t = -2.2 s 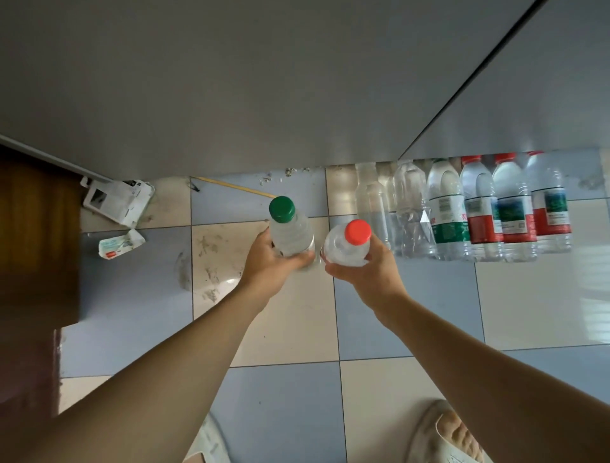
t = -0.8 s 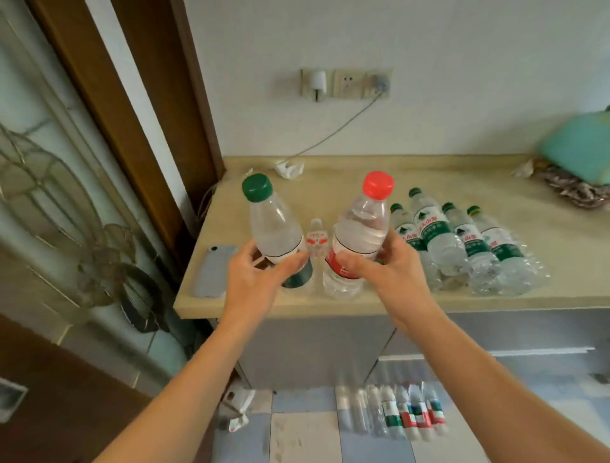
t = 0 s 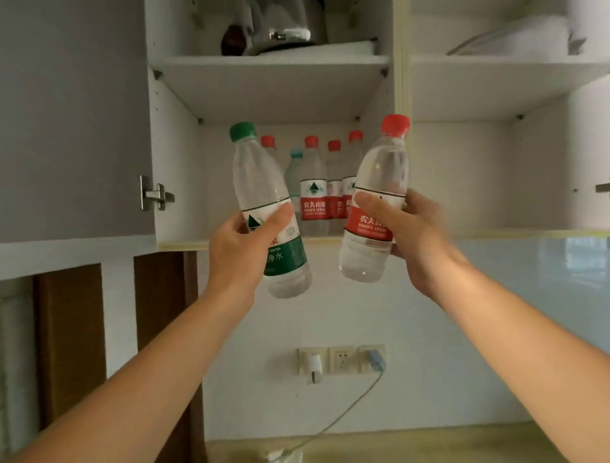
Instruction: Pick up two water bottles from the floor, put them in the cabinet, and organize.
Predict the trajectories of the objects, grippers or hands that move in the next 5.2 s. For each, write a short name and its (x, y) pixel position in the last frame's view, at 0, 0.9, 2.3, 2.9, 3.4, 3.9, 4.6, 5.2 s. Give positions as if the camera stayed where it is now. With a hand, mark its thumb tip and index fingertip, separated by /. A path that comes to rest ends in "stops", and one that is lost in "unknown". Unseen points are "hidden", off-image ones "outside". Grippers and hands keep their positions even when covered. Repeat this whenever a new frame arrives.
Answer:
green-capped water bottle with green label: (271, 212) (310, 186) stops
red-capped water bottle with red label: (376, 200) (355, 185) (351, 187) stops
red-capped bottle without label: (270, 153) (270, 153) (268, 182) (208, 182) (207, 184) (210, 188) (215, 194) (215, 195)
red-capped water bottle with red label: hidden hidden hidden (263, 183) (247, 191) (237, 193) stops
left hand: (291, 209)/(278, 208) (323, 178)/(311, 175) (287, 200)/(264, 180) (231, 203)/(207, 175) (225, 207)/(202, 180) (224, 214)/(201, 165) (210, 219)/(212, 166) (212, 216)/(212, 170)
right hand: (358, 200)/(365, 194) (340, 180)/(355, 179) (314, 211)/(323, 175) (258, 215)/(272, 173) (244, 206)/(258, 194) (234, 211)/(244, 198) stops

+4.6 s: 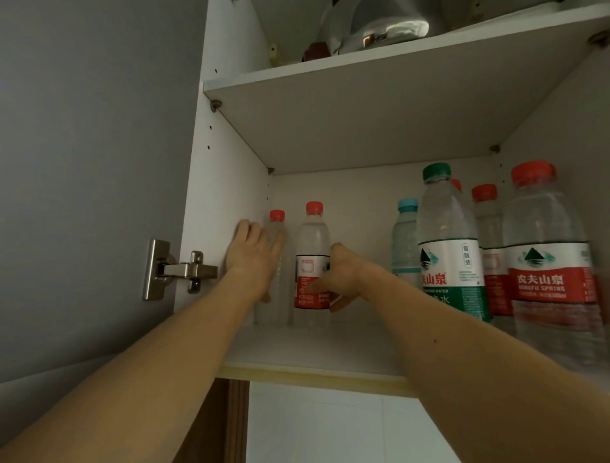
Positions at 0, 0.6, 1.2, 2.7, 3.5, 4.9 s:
green-capped water bottle with green label: (450, 253) (450, 253) (450, 253) (402, 256) (329, 261) (314, 261)
red-capped water bottle with red label: (313, 265) (315, 267) (303, 267) (288, 235) stops
red-capped water bottle with red label: (457, 187) (457, 187) (457, 187) (457, 187) (457, 187) (387, 262)
left hand: (270, 298)/(279, 223) (274, 294)/(279, 229) (273, 284)/(277, 225) (423, 274)/(392, 244) (348, 278)/(333, 249) (335, 279)/(319, 251)
right hand: (308, 290)/(321, 265) (312, 290)/(324, 270) (313, 290)/(325, 265) (431, 279)/(446, 230) (404, 262)/(471, 198) (371, 275)/(377, 264)

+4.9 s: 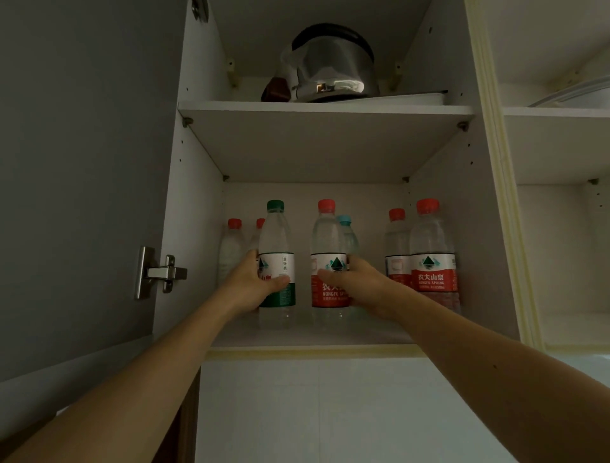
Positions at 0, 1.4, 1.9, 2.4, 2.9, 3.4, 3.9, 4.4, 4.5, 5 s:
green-capped water bottle with green label: (276, 265) (290, 269) (291, 270) (291, 270) (299, 258) stops
red-capped water bottle with red label: (330, 265) (327, 267) (317, 268) (317, 268) (324, 261) stops
blue-capped pale blue bottle: (348, 241) (348, 241) (348, 241) (348, 241) (348, 241) (348, 241) (348, 241) (399, 287) (397, 288) (377, 273)
left hand: (288, 279)/(274, 255) (296, 284)/(272, 264) (295, 283)/(290, 230) (290, 292)/(292, 234) (302, 261)/(290, 226) (367, 273)/(355, 244) (391, 270)/(389, 249) (377, 298)/(373, 280) (375, 299)/(372, 284) (368, 307)/(360, 288)
right hand: (317, 275)/(321, 267) (316, 276)/(336, 267) (316, 291)/(323, 282) (314, 289)/(320, 276) (334, 258)/(336, 238) (406, 281)/(431, 235) (414, 283)/(458, 246) stops

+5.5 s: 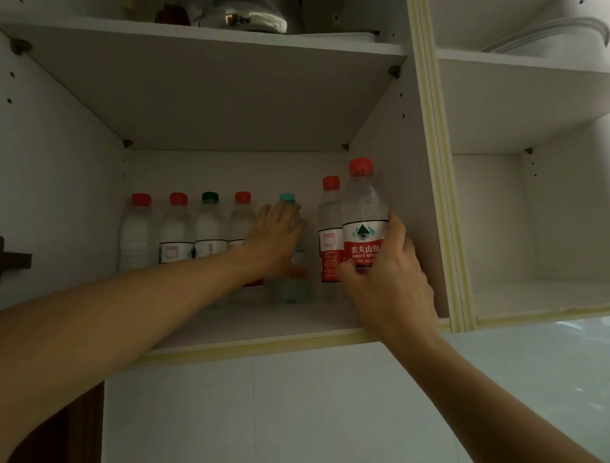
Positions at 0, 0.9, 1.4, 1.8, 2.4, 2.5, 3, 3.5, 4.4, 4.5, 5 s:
red-capped water bottle with red label: (366, 234) (366, 235) (364, 234) (364, 235) (361, 235) (347, 238) (265, 242) (166, 249) (162, 245) stops
blue-capped pale blue bottle: (289, 250) (272, 251) stops
red-capped water bottle with red label: (331, 239) (331, 239) (330, 239) (314, 245) (304, 246) stops
red-capped water bottle with red label: hidden hidden hidden hidden hidden (370, 219) (367, 234) (366, 234) (359, 233) (357, 233) (338, 240)
left hand: (309, 273)/(302, 219) (315, 253)/(304, 218) (336, 246)/(329, 219) (329, 251)/(328, 202) (319, 208)/(317, 204) (330, 188)/(330, 198) (299, 227)/(274, 198) (198, 242)/(156, 208) (284, 267)/(271, 203) (280, 273)/(268, 207) (257, 285)/(260, 214)
right hand: (338, 258)/(388, 212) (338, 256)/(388, 218) (338, 254)/(386, 216) (344, 258)/(386, 216) (338, 260)/(385, 215) (327, 263)/(377, 211) (332, 263)/(357, 220) (336, 281)/(357, 224) (364, 290)/(327, 211) (362, 288)/(332, 214) (352, 286)/(328, 209)

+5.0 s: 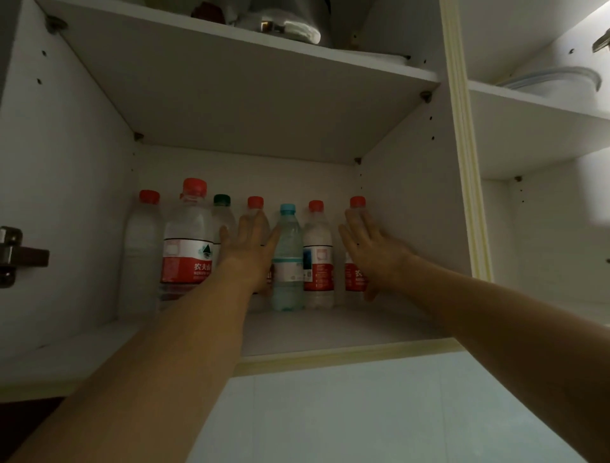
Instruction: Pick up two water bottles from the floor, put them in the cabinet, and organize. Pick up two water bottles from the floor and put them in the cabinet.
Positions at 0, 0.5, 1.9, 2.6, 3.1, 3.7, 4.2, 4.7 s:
red-capped water bottle with red label: (357, 252) (349, 255) outside hidden hidden hidden hidden hidden
left hand: (268, 293)/(275, 221) (276, 292)/(274, 222) outside unknown
right hand: (364, 298)/(344, 220) (354, 295)/(345, 226) outside unknown

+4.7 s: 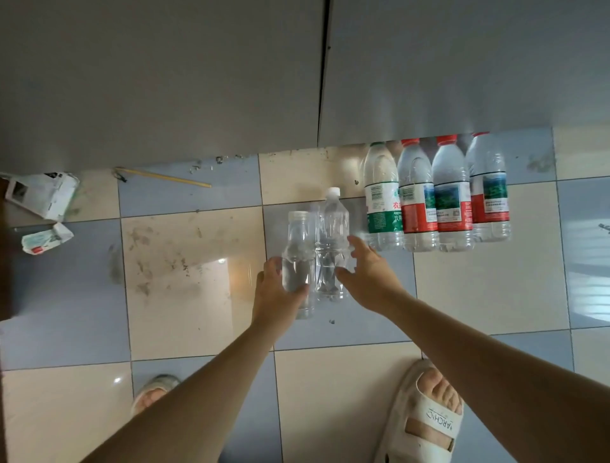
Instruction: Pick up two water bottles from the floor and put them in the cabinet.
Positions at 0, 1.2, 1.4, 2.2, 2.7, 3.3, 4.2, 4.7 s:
clear long-necked bottle with wide white cap: (299, 263) (264, 217) (264, 218) (238, 215) hidden hidden hidden hidden
clear square bottle with white cap: (333, 244) (309, 208) (311, 211) (306, 211) hidden hidden hidden hidden
left hand: (309, 282)/(286, 258) (281, 228)/(253, 205) (283, 232)/(248, 206) (260, 241)/(224, 205) unknown
right hand: (336, 265)/(347, 234) (298, 222)/(323, 184) (297, 226)/(331, 186) (279, 239)/(301, 203) unknown

